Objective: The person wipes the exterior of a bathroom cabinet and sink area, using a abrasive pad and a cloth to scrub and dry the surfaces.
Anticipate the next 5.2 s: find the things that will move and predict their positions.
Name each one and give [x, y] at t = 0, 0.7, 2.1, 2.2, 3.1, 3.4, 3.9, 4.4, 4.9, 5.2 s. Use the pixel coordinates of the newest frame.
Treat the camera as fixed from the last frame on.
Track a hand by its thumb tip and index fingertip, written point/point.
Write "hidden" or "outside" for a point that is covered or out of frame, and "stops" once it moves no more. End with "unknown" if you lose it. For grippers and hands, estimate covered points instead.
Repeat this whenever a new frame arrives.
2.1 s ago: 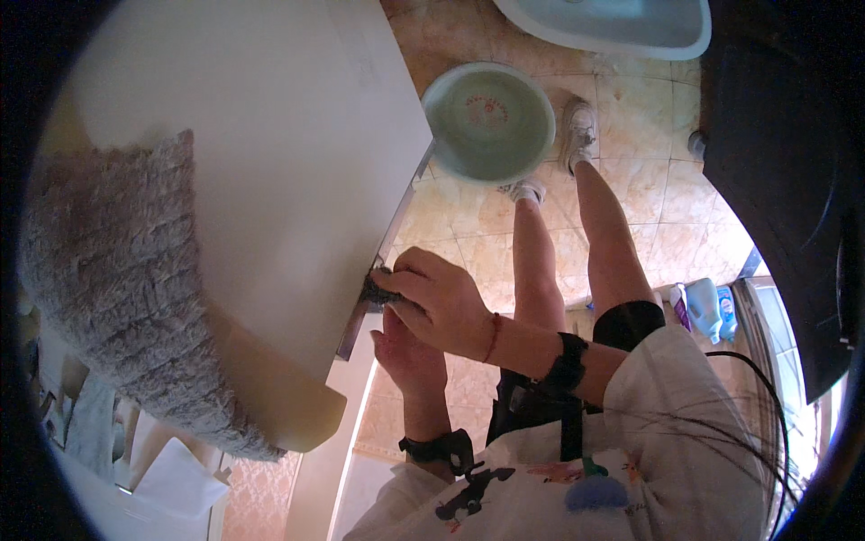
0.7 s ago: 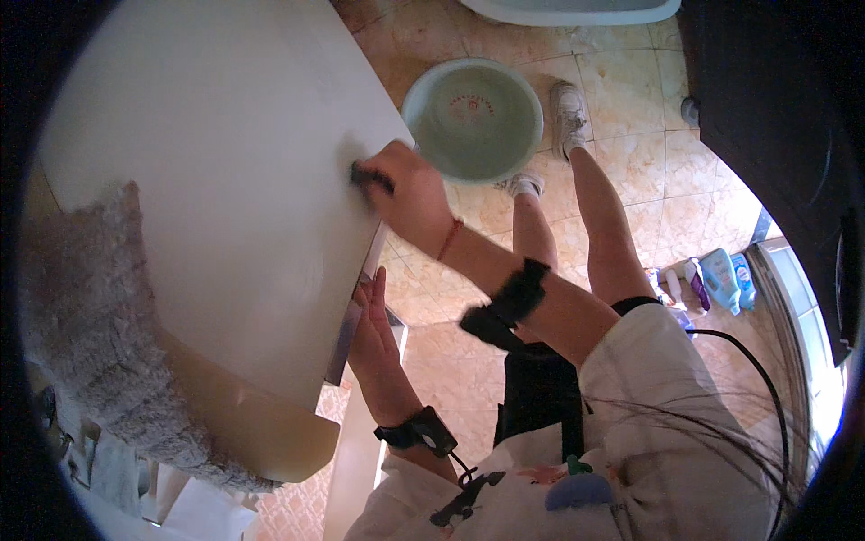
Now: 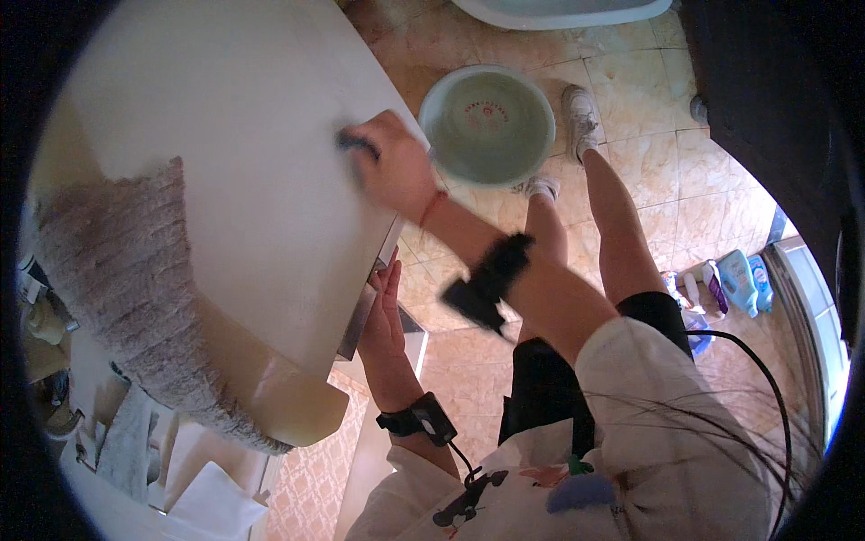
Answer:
steel wool scouring pad: [355, 142] [313, 142] [383, 109] [378, 106] [372, 82] [502, 90] [562, 119] [557, 108] [600, 92] [570, 113]
left hand: [372, 269]/[362, 248] [368, 302]/[369, 278] [371, 296]/[390, 274] [370, 296]/[388, 274] [372, 287]/[397, 268] [380, 271]/[402, 255] [371, 267]/[388, 245] [369, 261]/[389, 241] [374, 267]/[389, 244] [362, 272]/[385, 242]
right hand: [361, 153]/[355, 135] [340, 159]/[327, 144] [383, 106]/[374, 98] [384, 107]/[375, 97] [384, 91]/[367, 72] [510, 100]/[502, 75] [568, 131]/[567, 101] [566, 121]/[561, 95] [606, 103]/[601, 77] [579, 122]/[572, 96]

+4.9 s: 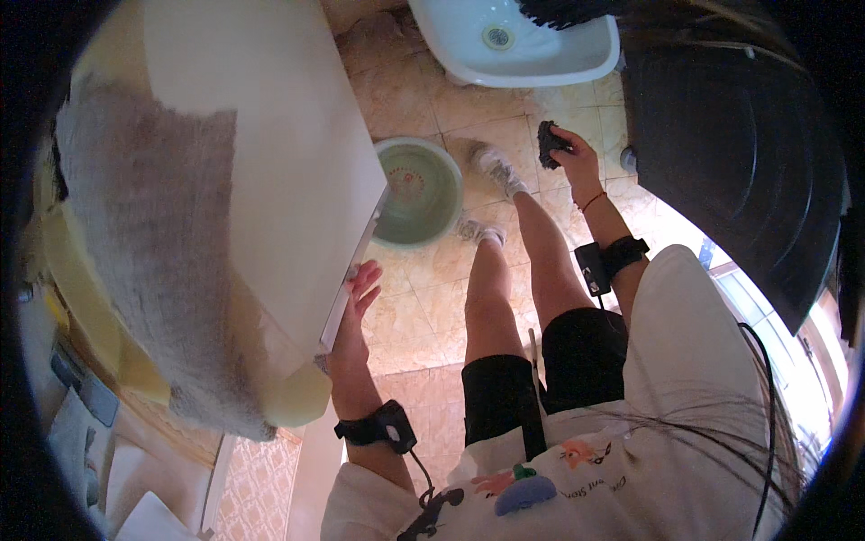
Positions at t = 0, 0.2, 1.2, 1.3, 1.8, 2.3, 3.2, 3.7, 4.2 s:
steel wool scouring pad: [550, 145] [522, 161] [468, 166] [454, 161] [427, 109] [371, 67] [395, 140] [394, 139] [391, 118]
left hand: [348, 276]/[357, 261] [336, 280]/[355, 258] [399, 251]/[412, 239] [444, 219]/[446, 214] [437, 135]/[435, 134] [440, 130]/[436, 130] [406, 121]/[404, 113] [388, 143]/[385, 138] [355, 182]/[344, 182]
right hand: [554, 154]/[552, 132] [529, 169]/[526, 146] [476, 174]/[468, 153] [462, 168]/[452, 147] [429, 104]/[426, 93] [375, 55]/[375, 48] [399, 142]/[395, 139] [398, 135]/[392, 137] [397, 124]/[389, 120]

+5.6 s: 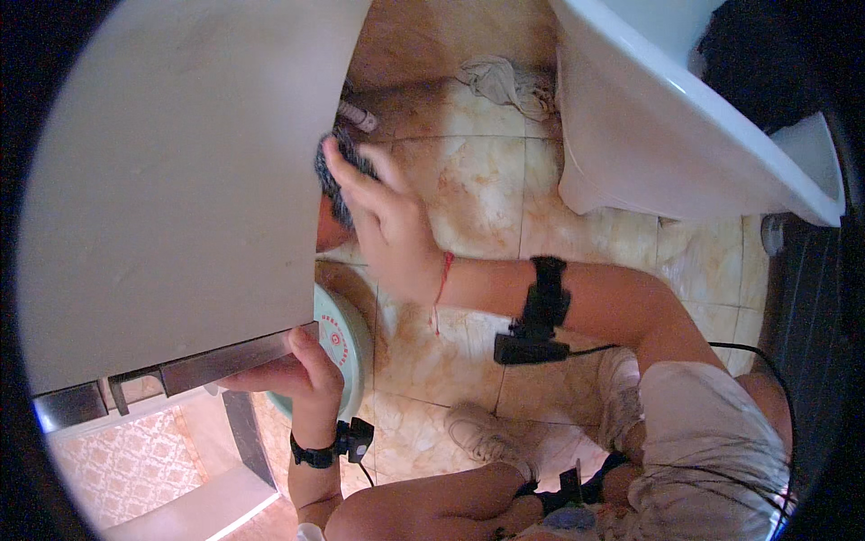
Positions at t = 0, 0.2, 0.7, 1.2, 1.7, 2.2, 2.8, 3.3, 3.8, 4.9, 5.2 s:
steel wool scouring pad: [342, 174] [366, 77] [352, 100] [383, 11] [362, 6] outside outside outside [168, 83] outside outside
left hand: [295, 328]/[208, 355] [293, 326]/[205, 353] [286, 323]/[210, 359] [294, 328]/[206, 362] [289, 333]/[216, 370] [292, 326]/[209, 363] [306, 330]/[222, 357] [457, 400]/[462, 371] [473, 363]/[477, 339] [469, 362]/[471, 341] [460, 368]/[461, 345]
right hand: [358, 201]/[337, 148] [380, 103]/[353, 61] [356, 129]/[330, 94] [385, 32]/[371, 4] [371, 26]/[345, 9] [329, 35]/outside [198, 47]/outside [215, 66]/outside [218, 222]/[141, 151] [254, 4]/outside unknown

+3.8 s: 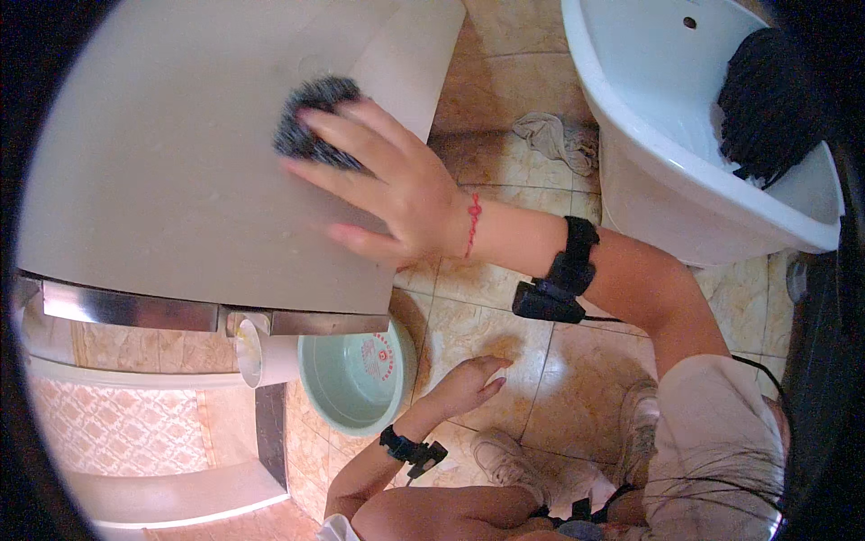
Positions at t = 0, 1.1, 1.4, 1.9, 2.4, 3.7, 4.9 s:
steel wool scouring pad: [322, 126] [368, 23] [358, 24] [321, 36] [357, 69] [331, 95] [413, 26]
right hand: [346, 228]/[301, 167] [371, 73]/[338, 36] [359, 11]/outside [329, 70]/[292, 14] [381, 99]/[341, 60] [349, 139]/[313, 125] [406, 64]/[380, 34]

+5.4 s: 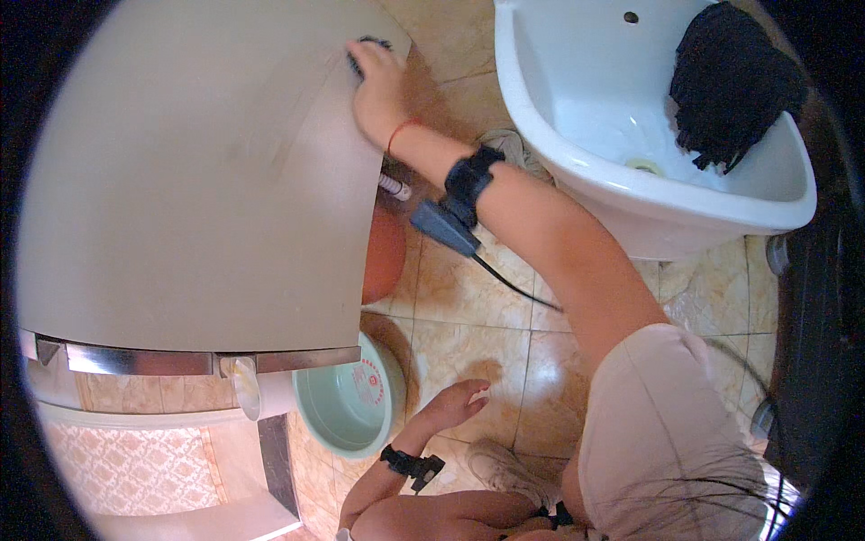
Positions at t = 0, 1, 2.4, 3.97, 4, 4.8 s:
steel wool scouring pad: [368, 57] [345, 41] [364, 69] [367, 168] [370, 180] [396, 127]
left hand: [490, 402]/[491, 385] [384, 345]/[380, 329] [337, 352]/[285, 349] [343, 356]/[302, 348] [343, 356]/[304, 347] [350, 350]/[302, 341]
right hand: [363, 76]/[357, 46] [362, 48]/[347, 30] [376, 75]/[353, 61] [370, 216]/[352, 173] [369, 232]/[350, 187] [380, 150]/[391, 115]

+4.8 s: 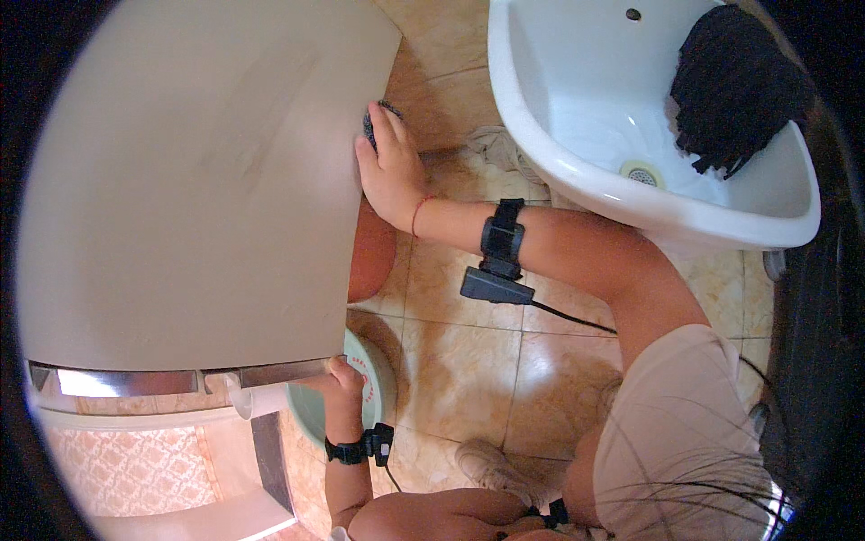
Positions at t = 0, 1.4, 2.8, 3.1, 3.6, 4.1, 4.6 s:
steel wool scouring pad: [381, 124] [348, 299] [347, 300] [355, 202] [383, 118] [394, 68] [372, 144]
left hand: [336, 354]/[288, 345] [343, 354]/[283, 350] [354, 353]/[305, 337] [357, 356]/[302, 350] [353, 344]/[288, 351] [356, 350]/[292, 351] [348, 360]/[298, 355]
right hand: [364, 150]/[376, 112] [388, 332]/[338, 297] [379, 333]/[332, 309] [382, 234]/[348, 184] [387, 147]/[374, 103] [404, 80]/[394, 48] [394, 149]/[386, 113]

